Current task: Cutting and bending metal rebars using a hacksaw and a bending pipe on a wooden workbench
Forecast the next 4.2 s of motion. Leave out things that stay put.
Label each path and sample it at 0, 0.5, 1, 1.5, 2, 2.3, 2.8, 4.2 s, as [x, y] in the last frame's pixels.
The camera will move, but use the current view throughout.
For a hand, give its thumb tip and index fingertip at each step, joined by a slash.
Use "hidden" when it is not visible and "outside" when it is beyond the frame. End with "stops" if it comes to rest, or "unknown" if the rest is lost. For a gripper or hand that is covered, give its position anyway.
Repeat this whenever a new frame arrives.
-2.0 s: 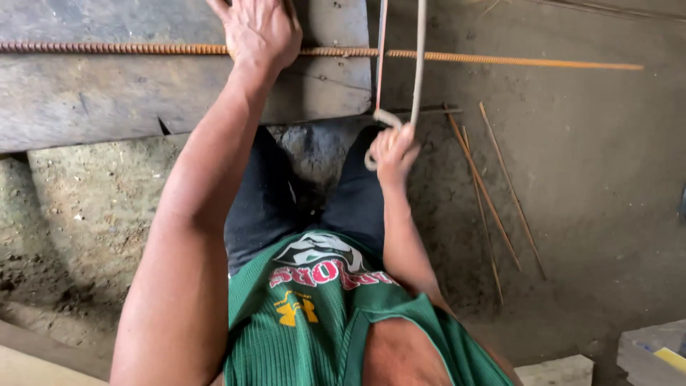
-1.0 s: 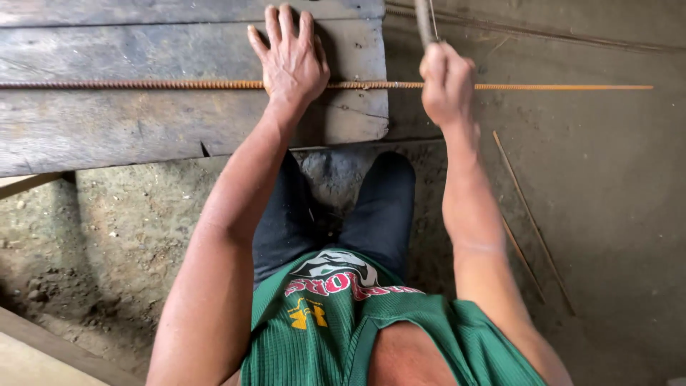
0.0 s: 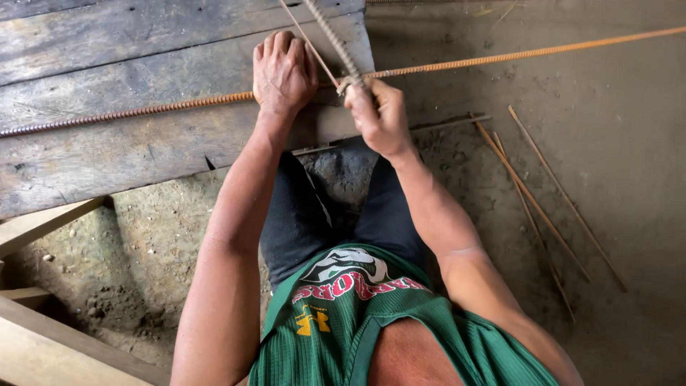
hacksaw with bent rebar frame: [318, 38] [558, 80] [545, 100] [531, 101] [509, 136] [451, 194] [319, 109] [306, 55]
long rusty rebar: [322, 85] [323, 82] [329, 90] [331, 88] [317, 87] [315, 85] [289, 98] [311, 93]
left hand: [310, 47]/[301, 52] [318, 47]/[298, 73] [325, 59]/[293, 88] [333, 61]/[292, 87] [343, 89]/[300, 86] [346, 84]/[299, 88] [347, 94]/[312, 87] [378, 98]/[329, 98]
right hand: [353, 92]/[352, 107] [527, 140]/[505, 152] [516, 152]/[503, 165] [517, 139]/[498, 149] [516, 221]/[504, 233] [489, 283]/[487, 272] [337, 164]/[362, 161] [374, 149]/[371, 153]

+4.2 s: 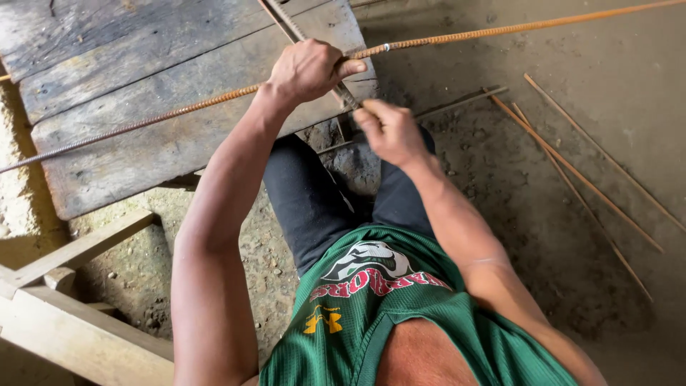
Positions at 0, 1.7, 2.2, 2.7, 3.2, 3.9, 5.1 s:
hacksaw with bent rebar frame: [289, 30] [304, 34] [304, 34] [304, 34] [343, 102] [460, 108] [531, 53]
long rusty rebar: [305, 73] [218, 96] [226, 97] [217, 95] [253, 79] [241, 59] [187, 94]
short rusty rebar piece: hidden outside [685, 183] [601, 162] stops
left hand: [366, 66]/[324, 77] [365, 60]/[327, 71] [355, 64]/[314, 76] [346, 60]/[307, 74] [385, 54]/[348, 64] [324, 47]/[292, 21] [363, 161]/[359, 157]
right hand: [367, 110]/[367, 117] [603, 96]/[629, 118] [612, 132]/[643, 118] [382, 151]/[379, 126] [349, 115]/[347, 135] [468, 136]/[456, 160] [530, 108]/[507, 135]

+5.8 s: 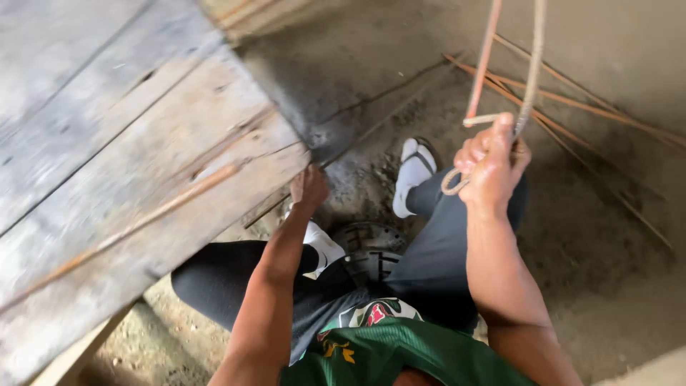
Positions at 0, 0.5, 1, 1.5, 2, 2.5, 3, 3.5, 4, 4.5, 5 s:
hacksaw with bent rebar frame: [510, 64] [592, 194] [278, 138] [152, 103] [143, 89] [125, 89] stops
long rusty rebar: [123, 234] [123, 234] [123, 234] [123, 234] [123, 234] [123, 234] [123, 234] [25, 321] [18, 340] [10, 353] [6, 368]
grey rebar length: [359, 139] [364, 204] [215, 306] [189, 343] [199, 320] [232, 238] [148, 288] [83, 321] [44, 338] [38, 340] [38, 346]
left hand: [323, 175]/[315, 169] [301, 243]/[292, 260] [217, 331]/[212, 341] [200, 360]/[193, 368] [209, 340]/[205, 352] [185, 311]/[173, 318] [84, 285]/[48, 275] [129, 211]/[92, 232] [149, 217]/[100, 234] [144, 225]/[99, 236] [141, 226]/[99, 241]
right hand: [508, 115]/[491, 157] [595, 196]/[541, 191] [346, 145]/[340, 159] [245, 89]/[264, 82] [212, 66]/[252, 54] outside [353, 98]/[302, 99] [254, 164]/[220, 164] [220, 182]/[200, 171] [244, 168]/[254, 156] [242, 159]/[261, 140]

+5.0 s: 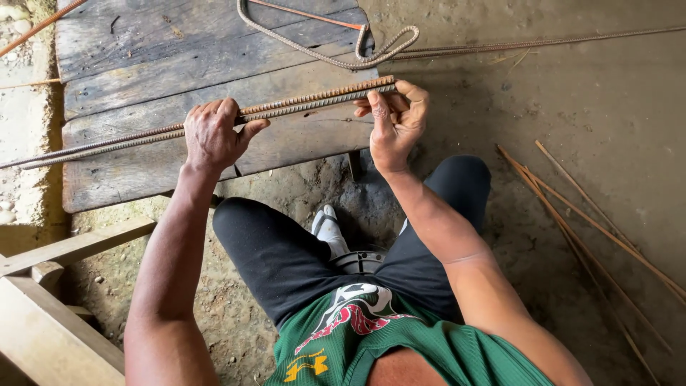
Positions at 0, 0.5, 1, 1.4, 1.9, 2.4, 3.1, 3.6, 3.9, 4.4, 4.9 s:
long rusty rebar: [198, 122] [195, 123] [192, 124] [193, 123] [196, 121] [200, 120] [200, 123] [194, 126] [261, 117] [286, 117] [336, 101]
grey rebar length: [209, 129] [206, 129] [203, 128] [204, 128] [207, 127] [205, 128] [205, 129] [203, 133] [272, 120] [307, 115] [344, 103]
left hand: [267, 123]/[233, 121] [266, 121]/[232, 123] [266, 119]/[232, 125] [267, 121]/[231, 127] [264, 119]/[231, 124] [265, 119]/[232, 123] [264, 119]/[232, 125] [259, 120]/[224, 129] [328, 110]/[286, 120] [379, 103]/[338, 111] [382, 96]/[342, 99]
right hand: [374, 95]/[394, 86] [377, 96]/[393, 85] [379, 93]/[392, 83] [380, 90]/[396, 80] [380, 89]/[395, 82] [379, 90]/[395, 80] [378, 93]/[390, 84] [377, 98]/[388, 91] [481, 73]/[505, 60] [529, 68]/[551, 50] [426, 81]/[420, 88]

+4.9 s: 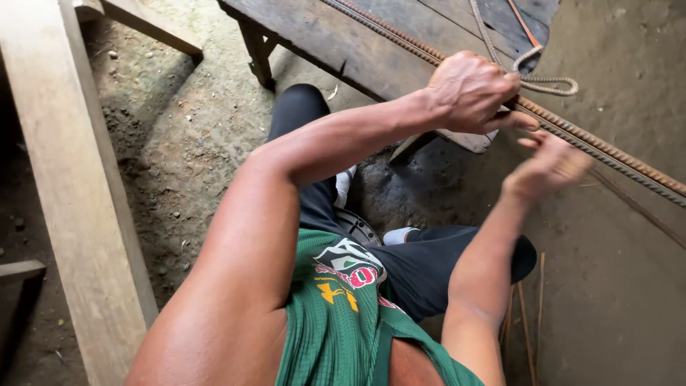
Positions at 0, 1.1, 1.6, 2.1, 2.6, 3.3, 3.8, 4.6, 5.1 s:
long rusty rebar: [493, 94] [477, 95] [508, 129] [526, 143] [530, 154] [537, 151] [501, 72] [537, 155] [532, 168]
grey rebar length: [493, 101] [576, 159] [598, 194] [602, 200] [604, 212] [607, 203] [556, 112] [594, 193] [581, 204]
left hand: [535, 124]/[490, 97] outside [448, 121]/[435, 85] [448, 107]/[419, 86] [440, 109]/[413, 88] [447, 109]/[418, 90] [523, 98]/[470, 77] [584, 185]/[574, 183] [573, 200]/[554, 190]
right hand: [562, 143]/[547, 144] [655, 143]/[590, 157] [659, 188]/[601, 201] [649, 183]/[595, 196] [644, 192]/[589, 203] [612, 182]/[575, 166] [628, 137]/[565, 133] [665, 207]/[643, 220] [640, 204]/[618, 223]

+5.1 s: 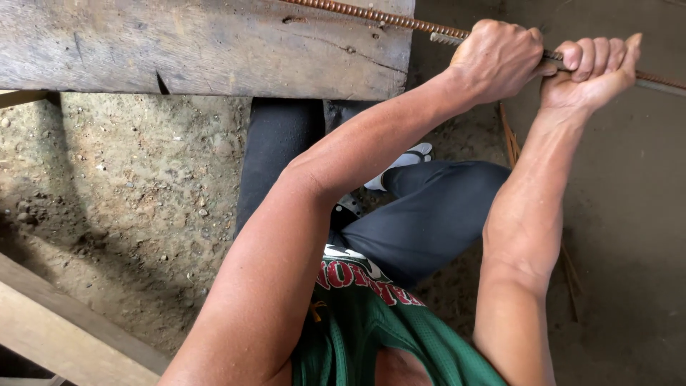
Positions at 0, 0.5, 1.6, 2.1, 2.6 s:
long rusty rebar: [482, 39] [450, 37] outside [396, 5] [396, 20]
grey rebar length: [557, 64] [538, 61] [527, 25] [524, 33] [521, 42]
left hand: [546, 59]/[519, 57] [527, 61]/[498, 50] [555, 26]/[545, 43] unknown
right hand: [638, 35]/[610, 74] [606, 26]/[584, 65] unknown

